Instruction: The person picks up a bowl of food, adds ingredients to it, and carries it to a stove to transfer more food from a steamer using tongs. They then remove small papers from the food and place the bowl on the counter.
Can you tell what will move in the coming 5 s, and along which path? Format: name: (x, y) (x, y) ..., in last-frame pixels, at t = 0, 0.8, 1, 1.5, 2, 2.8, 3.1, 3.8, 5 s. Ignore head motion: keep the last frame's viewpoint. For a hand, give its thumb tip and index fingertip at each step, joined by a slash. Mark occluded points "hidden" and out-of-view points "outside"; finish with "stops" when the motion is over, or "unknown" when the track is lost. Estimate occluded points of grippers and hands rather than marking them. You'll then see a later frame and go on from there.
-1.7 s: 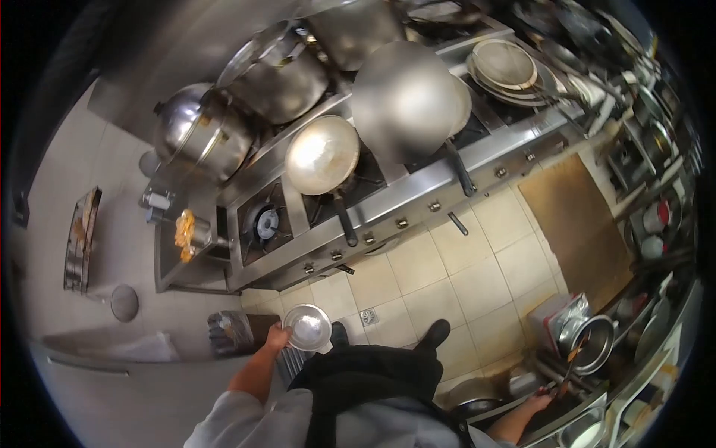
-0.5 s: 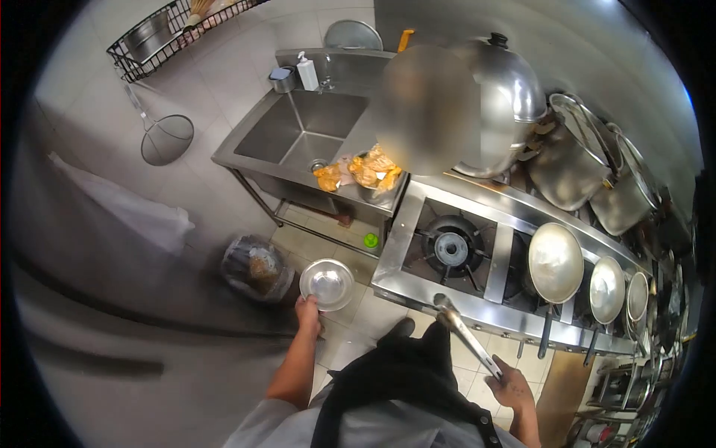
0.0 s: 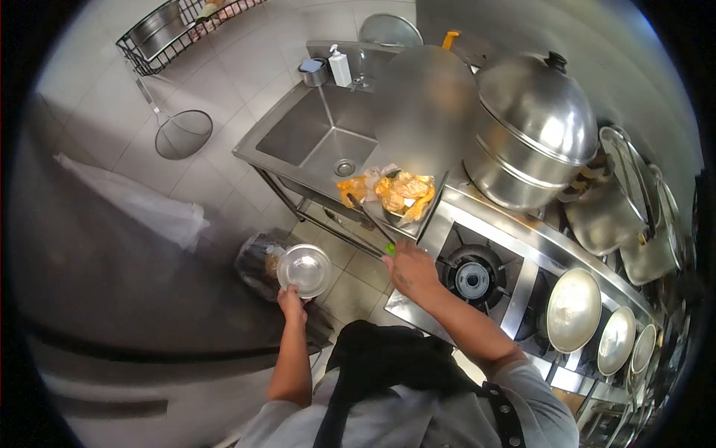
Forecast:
small steel bowl: (304, 271) (309, 203) (321, 195) (343, 191) (347, 188) stops
metal tongs: (375, 223) (361, 177) (355, 173) (406, 168) (436, 188) (440, 185) (437, 180) (381, 155) (407, 197)
small bag of orange marinated meat: (351, 190) (347, 184) (334, 177) (346, 198) (348, 194) (347, 193) (347, 193) (347, 193) hidden
small bag of pale marinated meat: hidden hidden hidden (396, 176) (396, 176) (396, 176) (398, 175) (347, 154) (345, 189)
left hand: (294, 283)/(292, 278) (296, 209)/(299, 211) (307, 198)/(311, 199) (326, 187)/(330, 191) (327, 183)/(326, 186) (308, 224)/(311, 224) (313, 231)/(315, 229) (310, 233)/(312, 232) (330, 198)/(328, 194)
right hand: (389, 260)/(400, 245) (378, 193)/(388, 188) (375, 190)/(385, 183) (424, 199)/(444, 192) (455, 217)/(468, 210) (470, 211)/(481, 187) (469, 202)/(474, 181) (419, 169)/(421, 152) (434, 226)/(445, 211)

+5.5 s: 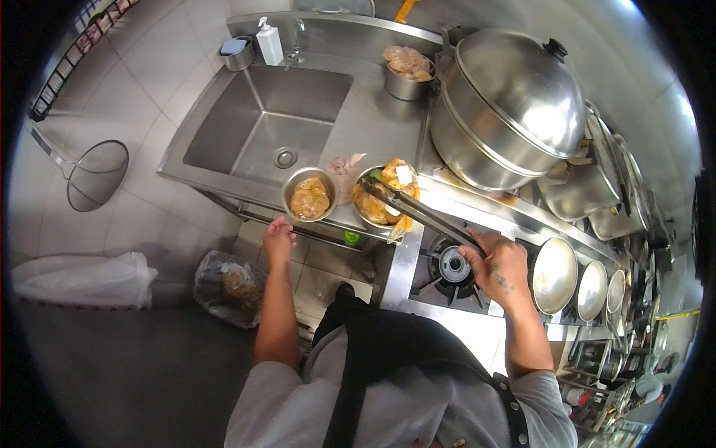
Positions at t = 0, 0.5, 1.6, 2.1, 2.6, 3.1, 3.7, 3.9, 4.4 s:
metal tongs: (421, 214) (372, 189) (472, 192) (469, 233) (495, 301) (490, 304) (515, 299) (526, 296) (526, 296)
small bag of orange marinated meat: (368, 197) (325, 181) (312, 186) stops
left hand: (286, 222)/(283, 215) (290, 220)/(289, 214) (365, 215)/(354, 203) (405, 224)/(399, 218) (405, 200)/(398, 201) (409, 168)/(405, 174) (409, 166)/(408, 165) (407, 181)/(403, 171) (408, 171)/(399, 165)
right hand: (463, 248)/(472, 231) (422, 219)/(430, 197) (492, 235)/(495, 226) (485, 275)/(488, 269) (487, 322)/(505, 321) (484, 322)/(513, 313) (422, 177)/(424, 164) (422, 161)/(422, 157) (474, 145)/(471, 146)

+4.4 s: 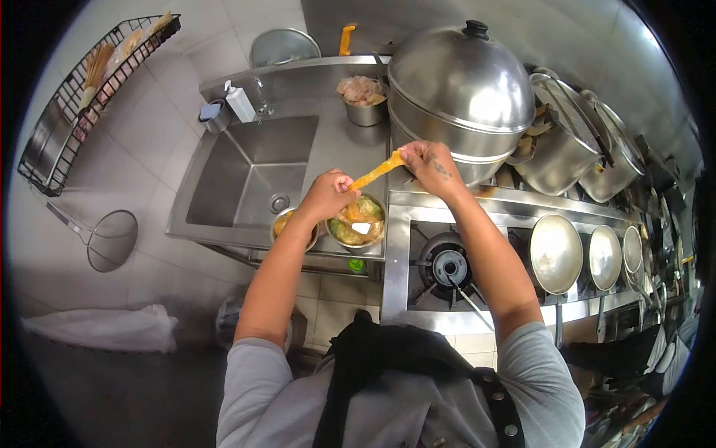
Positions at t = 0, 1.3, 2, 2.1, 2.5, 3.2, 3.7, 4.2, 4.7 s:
labelled bag of orange marinated meat: (364, 190) (364, 208) (359, 212) (359, 213) (358, 214) (354, 204) (318, 203) (315, 202) (310, 213)
left hand: (358, 191)/(350, 188) (354, 191)/(354, 185) (352, 197)/(353, 195) (351, 196)/(352, 195) (352, 193)/(353, 195) (337, 195)/(334, 182) (284, 214)/(277, 196) (288, 232)/(287, 205) (285, 217)/(283, 203)
right hand: (404, 151)/(405, 153) (362, 181)/(363, 183) (363, 188)/(363, 181) (364, 189)/(364, 186) (360, 194)/(364, 193) (341, 180)/(346, 176) (303, 174)/(308, 170) (298, 178)/(303, 175) (285, 188)/(287, 185)

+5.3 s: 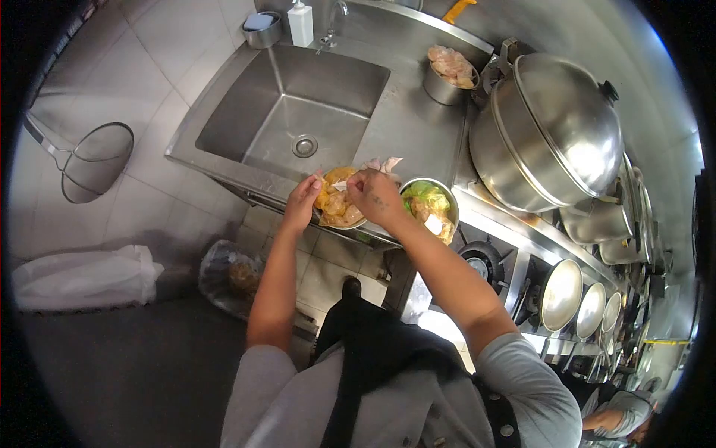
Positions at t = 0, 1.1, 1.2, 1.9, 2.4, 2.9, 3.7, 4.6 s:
labelled bag of brownish meat: (433, 222) (433, 222) (433, 222) (432, 223) (431, 222) (437, 209) (355, 189) (350, 189)
left hand: (316, 176)/(320, 171) (338, 196)/(333, 186) (340, 196)/(337, 185) (309, 193)/(305, 183) (293, 208)/(290, 205) (288, 218)/(287, 214) (314, 207)/(310, 200) (312, 209)/(313, 203)
right hand: (354, 185)/(356, 185) (339, 165)/(341, 169) (349, 164)/(351, 169) (453, 237)/(458, 233) (451, 223)/(455, 225) (449, 198)/(456, 199) (370, 185)/(374, 187) (363, 181)/(369, 182)

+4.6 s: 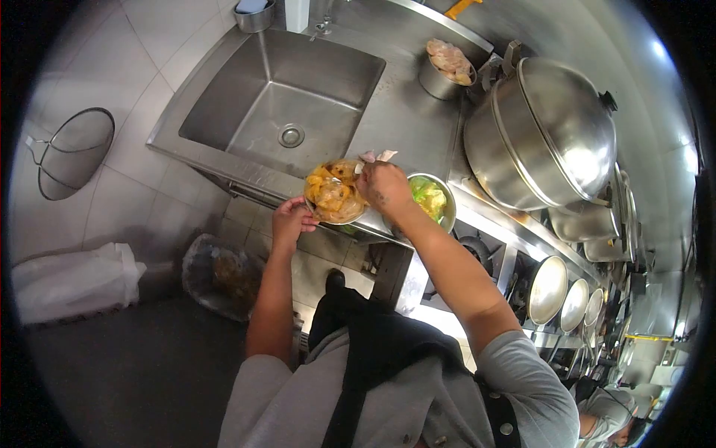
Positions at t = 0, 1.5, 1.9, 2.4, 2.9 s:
left hand: (305, 203)/(306, 197) (312, 206)/(312, 194) (320, 206)/(324, 199) (302, 192)/(304, 190) (305, 144)/(317, 163)
right hand: (363, 176)/(369, 176) (357, 179)/(344, 165) (375, 196)/(368, 175) (376, 260)/(380, 242) (366, 206)/(366, 199)

